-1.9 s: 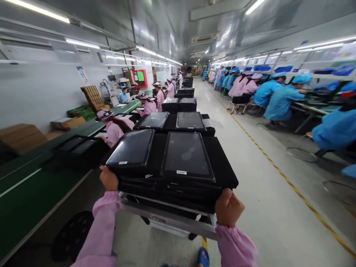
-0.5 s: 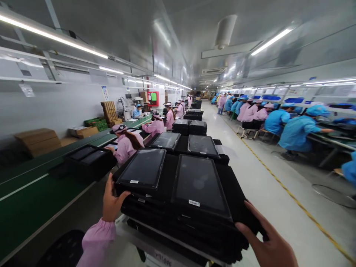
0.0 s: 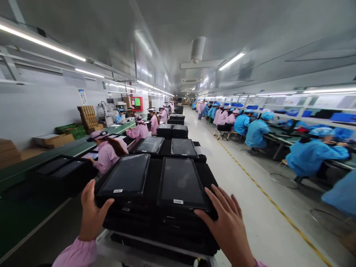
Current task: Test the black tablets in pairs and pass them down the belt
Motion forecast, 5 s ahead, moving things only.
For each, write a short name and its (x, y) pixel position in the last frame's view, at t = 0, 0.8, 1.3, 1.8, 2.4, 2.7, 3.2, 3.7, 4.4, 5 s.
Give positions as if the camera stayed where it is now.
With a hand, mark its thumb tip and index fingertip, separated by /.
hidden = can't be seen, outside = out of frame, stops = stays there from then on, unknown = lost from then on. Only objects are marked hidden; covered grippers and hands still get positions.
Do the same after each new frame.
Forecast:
black foam tray with two tablets: (155, 182) (157, 177) (158, 178) (159, 173) stops
white paper slip: (199, 150) (199, 150) (199, 150) (199, 150) (207, 148) (208, 148) (210, 147) (213, 142) (218, 135) (215, 141)
left hand: (110, 195)/(96, 179) (109, 192)/(115, 181) (102, 192)/(110, 179) unknown
right hand: (197, 212)/(206, 190) (201, 206)/(199, 193) (201, 208)/(200, 196) (226, 148)/(223, 151) (221, 142)/(217, 145) (220, 141)/(215, 145) (217, 140)/(213, 145) (216, 138)/(217, 148) (217, 131)/(216, 137) (205, 136)/(201, 134)

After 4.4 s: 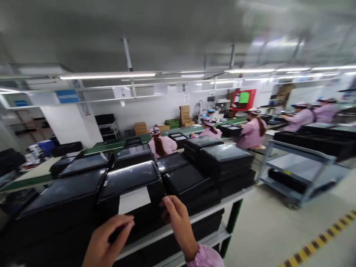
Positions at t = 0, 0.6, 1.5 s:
right hand: (164, 197)/(160, 205) (152, 185)/(152, 176) (217, 178)/(216, 174)

